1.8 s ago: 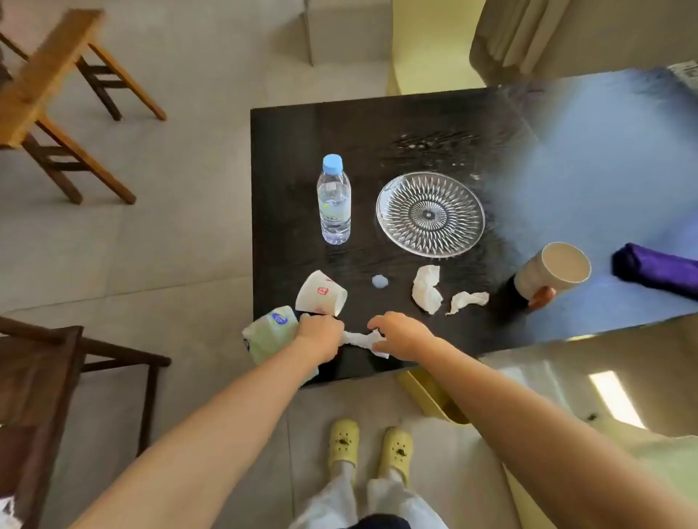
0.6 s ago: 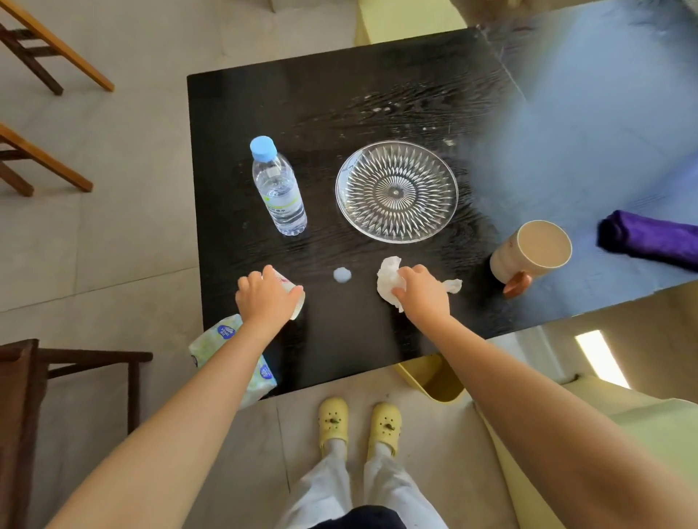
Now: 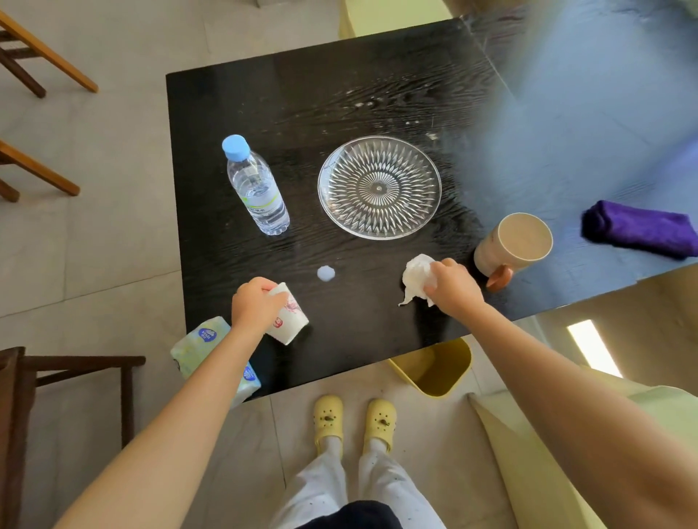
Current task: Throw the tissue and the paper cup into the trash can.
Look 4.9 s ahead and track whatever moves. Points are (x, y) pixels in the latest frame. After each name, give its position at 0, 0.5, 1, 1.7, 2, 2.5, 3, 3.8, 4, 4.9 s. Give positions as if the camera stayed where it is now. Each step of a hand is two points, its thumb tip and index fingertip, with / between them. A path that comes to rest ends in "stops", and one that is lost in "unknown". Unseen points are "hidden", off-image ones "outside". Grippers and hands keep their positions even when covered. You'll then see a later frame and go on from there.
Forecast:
white paper cup with red logo: (286, 314) (324, 302) (335, 309) (352, 331) (375, 321) (468, 364) (450, 367) (418, 362) stops
crumpled white tissues: (418, 278) (405, 285) (364, 289) (361, 304) (401, 303) (497, 364) (471, 372) (417, 359) stops
left hand: (280, 291)/(278, 288) (318, 318)/(311, 317) (334, 328)/(331, 327) (354, 327)/(358, 321) (358, 315)/(359, 289) (448, 328)/(447, 301) (470, 323)/(461, 287) (465, 324)/(458, 289) (465, 325)/(457, 289) (462, 311)/(445, 291)
right hand: (431, 281)/(433, 270) (414, 288)/(418, 281) (367, 295)/(370, 279) (353, 328)/(357, 318) (393, 328)/(390, 320) (492, 383)/(491, 373) (469, 374)/(473, 371) (432, 369)/(447, 361) (440, 366)/(454, 355) (503, 295)/(505, 302)

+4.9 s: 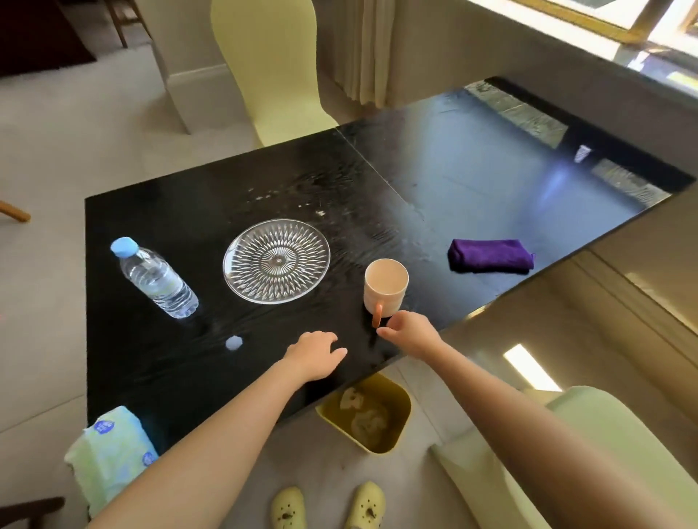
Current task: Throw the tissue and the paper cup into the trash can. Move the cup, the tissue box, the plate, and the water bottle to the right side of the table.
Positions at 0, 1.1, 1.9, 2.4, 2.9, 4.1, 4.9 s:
beige mug with orange handle: (385, 288) (273, 291) (247, 283) (260, 250) (335, 189) (423, 165) (415, 172)
green and blue tissue pack: (111, 454) (115, 449) (117, 447) (166, 351) (261, 224) (370, 197) (436, 195)
left hand: (344, 348)/(334, 335) (149, 440)/(125, 426) (117, 471)/(112, 475) (160, 368)/(151, 373) (252, 233)/(248, 235) (368, 200)/(359, 206) (431, 205)/(429, 203)
right hand: (378, 327)/(384, 334) (284, 313)/(283, 324) (261, 305)/(266, 315) (276, 275)/(282, 288) (351, 202)/(352, 216) (438, 170)/(440, 180) (445, 194)/(447, 196)

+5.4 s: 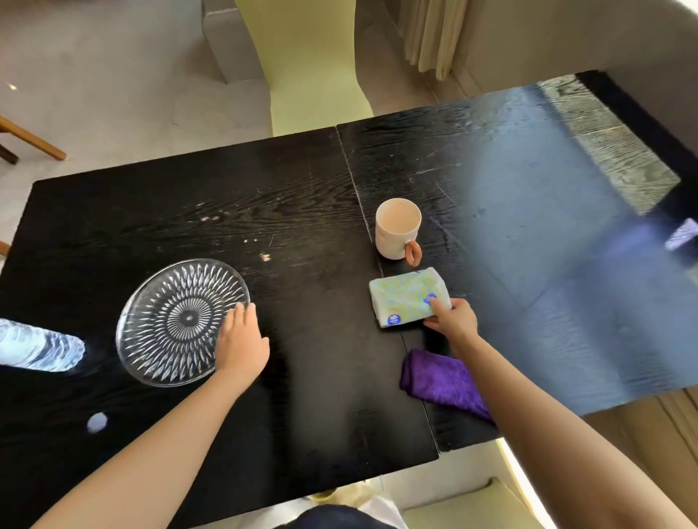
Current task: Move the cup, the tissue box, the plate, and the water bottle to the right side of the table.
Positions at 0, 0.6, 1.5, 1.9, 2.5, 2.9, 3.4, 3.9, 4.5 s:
clear patterned glass plate: (184, 321) (183, 318) (175, 316) (185, 304) (310, 230) (509, 228) (499, 255) (484, 244) (477, 238)
water bottle with blue cap: (38, 347) (38, 347) (38, 347) (24, 335) (170, 255) (325, 236) (387, 264) (453, 261) (546, 283)
left hand: (265, 333)/(247, 299) (222, 337)/(229, 330) (24, 362)/outside (16, 337)/outside (167, 262)/(130, 225) (337, 249)/(308, 197) (406, 276)/(387, 219) (467, 281)/(469, 219) (553, 299)/(548, 244)
right hand: (429, 299)/(433, 309) (343, 316)/(345, 310) (208, 306)/(192, 307) (219, 297)/(200, 297) (362, 243)/(346, 237) (544, 275)/(546, 262) (520, 291)/(522, 280) (502, 283)/(508, 287) (529, 303)/(552, 262)

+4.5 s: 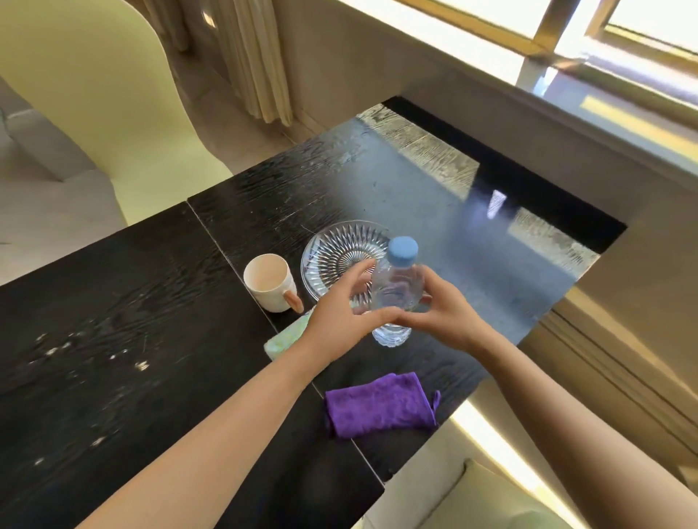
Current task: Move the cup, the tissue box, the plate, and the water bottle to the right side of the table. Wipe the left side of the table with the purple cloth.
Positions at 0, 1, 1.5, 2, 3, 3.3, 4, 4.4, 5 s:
water bottle with blue cap: (396, 292) (386, 306) (386, 306) (386, 306) hidden hidden hidden hidden hidden
purple cloth: (380, 405) (380, 405) (362, 421) outside outside outside outside outside (101, 427)
left hand: (396, 310)/(379, 263) (345, 398)/(347, 388) (332, 423)/(339, 416) outside outside outside outside outside outside
right hand: (385, 318)/(391, 275) (399, 356)/(396, 333) (384, 410)/(383, 401) (149, 528)/(156, 508) outside outside outside outside (99, 454)/(102, 431)

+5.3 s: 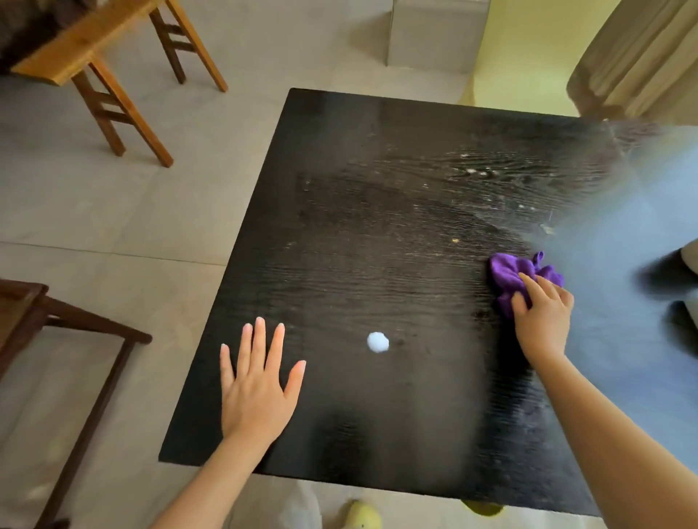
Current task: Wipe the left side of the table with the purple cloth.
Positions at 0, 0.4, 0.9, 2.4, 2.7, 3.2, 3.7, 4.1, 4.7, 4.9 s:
purple cloth: (523, 278) (446, 256) (288, 247) (477, 296) (535, 337) (490, 396) (332, 336) (315, 409) (313, 338) (272, 381)
left hand: (300, 358)/(275, 329) (302, 363)/(277, 330) (292, 356)/(274, 343) (297, 390)/(270, 348) (295, 390)/(273, 347) (296, 390)/(274, 347) (234, 437)/(223, 385) (230, 440)/(219, 391) (233, 439)/(224, 391) (207, 424)/(203, 374)
right hand: (520, 296)/(522, 280) (415, 246)/(416, 241) (254, 247)/(258, 240) (472, 318)/(466, 294) (514, 357)/(522, 334) (455, 373)/(482, 365) (300, 342)/(319, 319) (294, 445)/(306, 408) (283, 346)/(297, 321) (241, 401)/(252, 365)

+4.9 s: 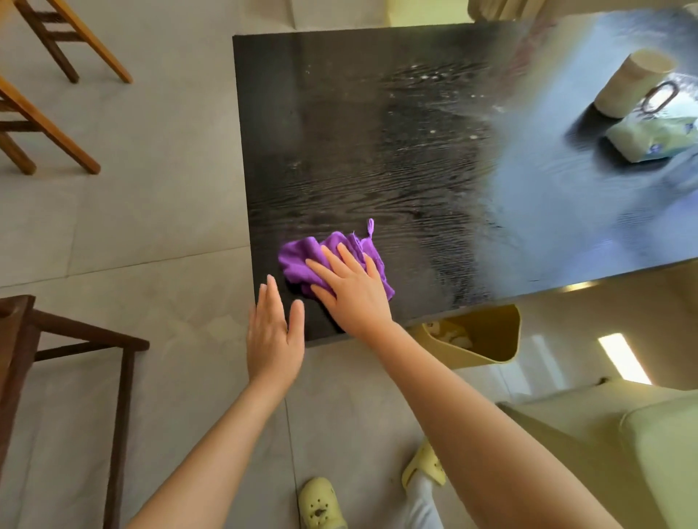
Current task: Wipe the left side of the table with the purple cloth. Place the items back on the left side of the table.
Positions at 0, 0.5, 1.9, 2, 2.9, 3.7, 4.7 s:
green and blue tissue pack: (652, 139) (652, 139) (652, 139) (652, 139) (652, 139) (652, 139) (662, 118)
purple cloth: (333, 263) (349, 315) outside outside outside outside outside
left hand: (298, 299)/(270, 277) (328, 296)/(298, 273) outside outside outside outside (679, 91)/(662, 88)
right hand: (313, 284)/(309, 259) (358, 325)/(351, 277) outside outside outside outside outside

